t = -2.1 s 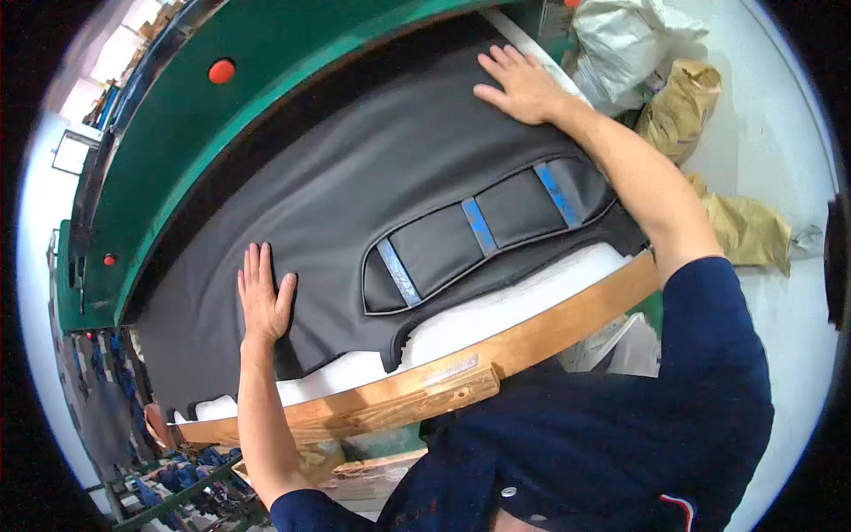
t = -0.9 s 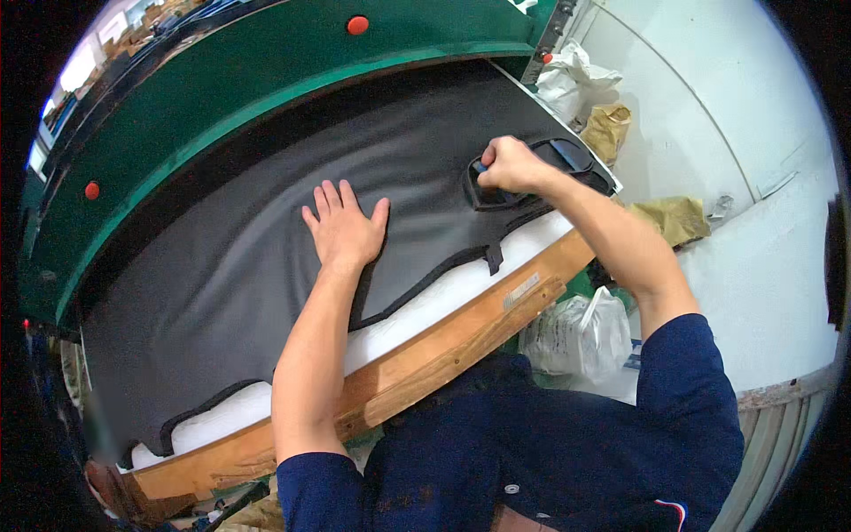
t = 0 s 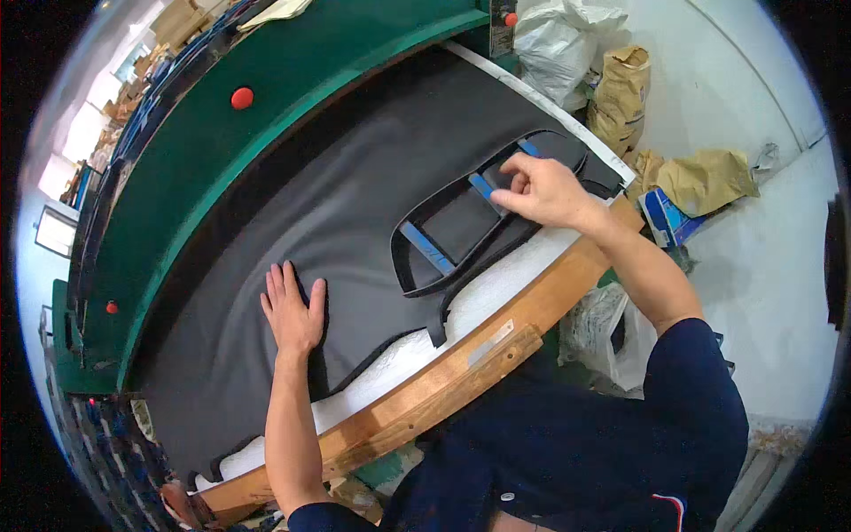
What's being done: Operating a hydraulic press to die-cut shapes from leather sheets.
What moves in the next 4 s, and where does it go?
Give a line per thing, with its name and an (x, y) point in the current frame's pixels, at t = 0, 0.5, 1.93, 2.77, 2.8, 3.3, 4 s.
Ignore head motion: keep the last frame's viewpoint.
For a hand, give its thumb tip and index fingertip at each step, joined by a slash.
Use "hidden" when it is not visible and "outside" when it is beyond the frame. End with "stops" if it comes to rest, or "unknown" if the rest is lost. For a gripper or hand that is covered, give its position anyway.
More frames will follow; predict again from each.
steel cutting die with three blue crossbars: (487, 199) (479, 162) (430, 157) (410, 179) (410, 178) (433, 156) (433, 156)
left hand: (319, 285)/(283, 265) (315, 287)/(281, 265) (352, 266)/(335, 242) (345, 269)/(335, 246) (345, 269)/(335, 246) (350, 265)/(340, 247) (358, 261)/(343, 241)
right hand: (499, 198)/(509, 179) (491, 161)/(494, 144) (531, 105)/(526, 107) (539, 93)/(532, 102) (545, 86)/(535, 95) (530, 103)/(525, 108) (531, 104)/(529, 109)

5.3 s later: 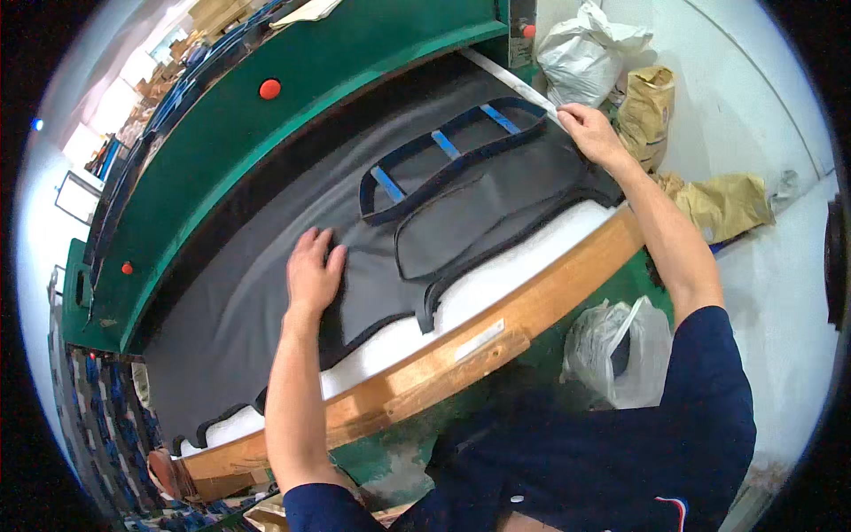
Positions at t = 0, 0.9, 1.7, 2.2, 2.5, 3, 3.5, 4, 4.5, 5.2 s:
sliding press tray with wooden front edge: (386, 396) (363, 416) (375, 402) (368, 388) (358, 390) (309, 415) (309, 415) (309, 415) (348, 390) (356, 371)
left hand: (340, 250)/(326, 231) (265, 448)/(264, 441) (283, 435)/(289, 436) (291, 419)/(297, 428) (291, 420)/(293, 425) (176, 386)/(176, 393) (185, 382)/(184, 389) (184, 387)/(183, 391) (270, 417)/(265, 417) (281, 406)/(285, 415)
right hand: (560, 115)/(557, 114) (446, 359)/(454, 364) (462, 341)/(473, 347) (455, 336)/(464, 339) (446, 343)/(450, 343) (325, 198)/(346, 207) (344, 192)/(362, 204) (330, 209)/(348, 221) (442, 296)/(448, 304) (440, 294)/(452, 298)

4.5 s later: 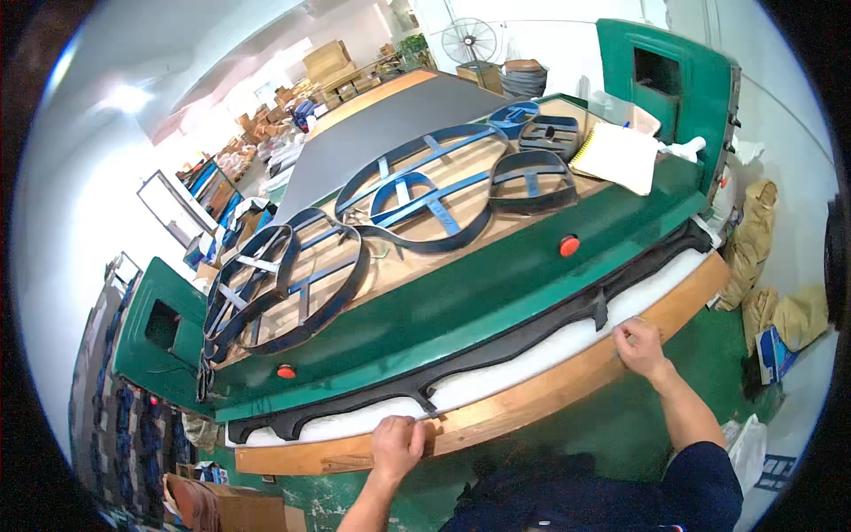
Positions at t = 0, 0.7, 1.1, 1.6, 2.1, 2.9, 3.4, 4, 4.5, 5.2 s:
steel cutting die with three blue crossbars: (651, 301) (651, 301) (651, 301) (651, 301) (651, 301) (651, 301) (651, 301) (651, 301) (651, 301) (631, 259)
sliding press tray with wooden front edge: (512, 410) (508, 404) (504, 396) (500, 400) (498, 428) (531, 494) (538, 470) stops
black leather sheet: (465, 355) (465, 355) (465, 355) (465, 355) (465, 355) (465, 355) (465, 355) (523, 385) (513, 367) (498, 323)
left hand: (420, 425)/(414, 424) (425, 421)/(421, 432) (442, 428)/(431, 431) (438, 435)/(429, 435) (432, 461)/(428, 462) outside (467, 504)/(467, 498) (534, 323)/(510, 295) (445, 327)/(418, 311) (467, 297)/(438, 285)
right hand: (616, 330)/(619, 337) (605, 337)/(611, 342) (602, 353)/(606, 357) (596, 363)/(604, 362) (600, 402)/(608, 391) (630, 462)/(641, 458) (673, 398)/(661, 404) (584, 250)/(580, 220) (613, 211)/(609, 188) (605, 285)/(605, 272)

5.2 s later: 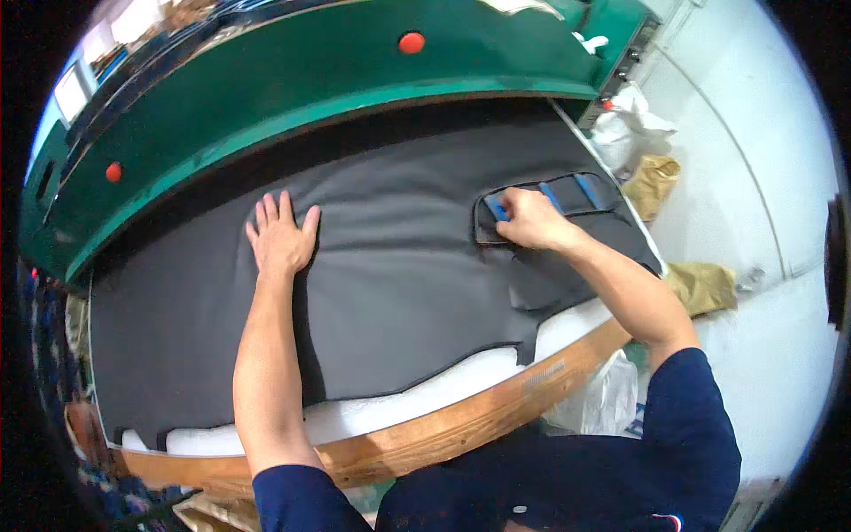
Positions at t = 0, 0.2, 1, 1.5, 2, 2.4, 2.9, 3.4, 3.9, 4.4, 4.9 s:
steel cutting die with three blue crossbars: (548, 201) (547, 198) (550, 175) (550, 171) (529, 121) (515, 132) (524, 130) (519, 131) (518, 132) stops
right hand: (502, 224)/(505, 208) (496, 219)/(507, 201) (527, 181)/(536, 169) (538, 186)/(540, 182) (520, 130)/(525, 130) (505, 137)/(512, 138) (570, 119)/(568, 113) (577, 140)/(568, 145) (583, 139)/(571, 139) (584, 144)/(574, 146) (582, 144)/(573, 147)

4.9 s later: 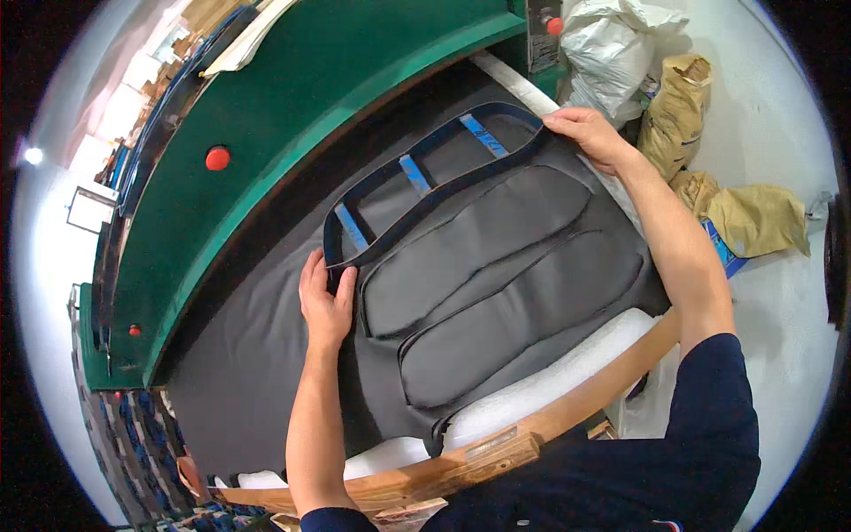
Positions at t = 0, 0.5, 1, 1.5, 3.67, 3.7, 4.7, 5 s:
steel cutting die with three blue crossbars: (416, 176) (414, 173) (434, 175) stops
sliding press tray with wooden front edge: (425, 479) (425, 479) (425, 479) (359, 474) (336, 514) stops
left hand: (351, 272)/(331, 255) (345, 268)/(329, 252) (316, 304)/(296, 283) (228, 458)/(218, 454) (209, 457)/(203, 457) (196, 449)/(192, 449) (207, 431)/(199, 435) (208, 431)/(200, 435)
right hand: (545, 118)/(537, 123) (541, 115)/(536, 119) (577, 239)/(569, 218) (442, 477)/(442, 473) (304, 322)/(318, 310) (293, 310)/(310, 299) (336, 298)/(352, 291) (337, 301)/(353, 294)

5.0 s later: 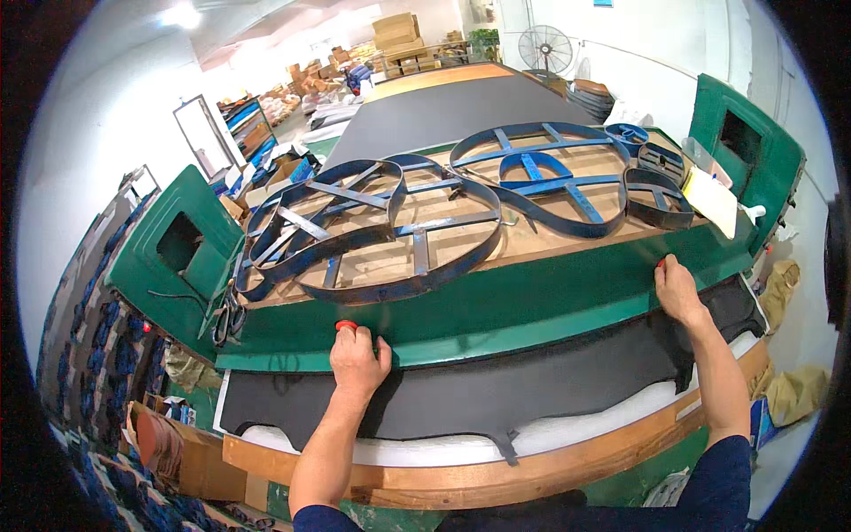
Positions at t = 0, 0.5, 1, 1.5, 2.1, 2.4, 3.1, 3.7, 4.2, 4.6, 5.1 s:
steel cutting die with three blue crossbars: (663, 254) (663, 254) (663, 254) (663, 254) (663, 254) (663, 254) (663, 254) (662, 269) (666, 268) (667, 235) (654, 270)
sliding press tray with wooden front edge: (525, 481) (525, 481) (525, 481) (527, 482) (545, 486) (537, 491) (573, 479) stops
left hand: (377, 340)/(366, 337) (377, 338)/(365, 334) (434, 411)/(424, 398) (469, 466)/(463, 468) (466, 481)/(459, 480) (463, 493)/(458, 494) (487, 463)/(480, 457) (561, 320)/(550, 296) (530, 313)/(510, 290) (523, 315)/(504, 291) (522, 315)/(504, 291)
right hand: (660, 266)/(666, 268) (657, 263)/(661, 264) (642, 338)/(642, 333) (622, 430)/(622, 429) (618, 447)/(622, 446) (619, 456)/(624, 458) (648, 394)/(646, 387) (640, 287)/(637, 280) (636, 281)/(642, 275) (651, 228)/(654, 231) (665, 254)/(671, 244)

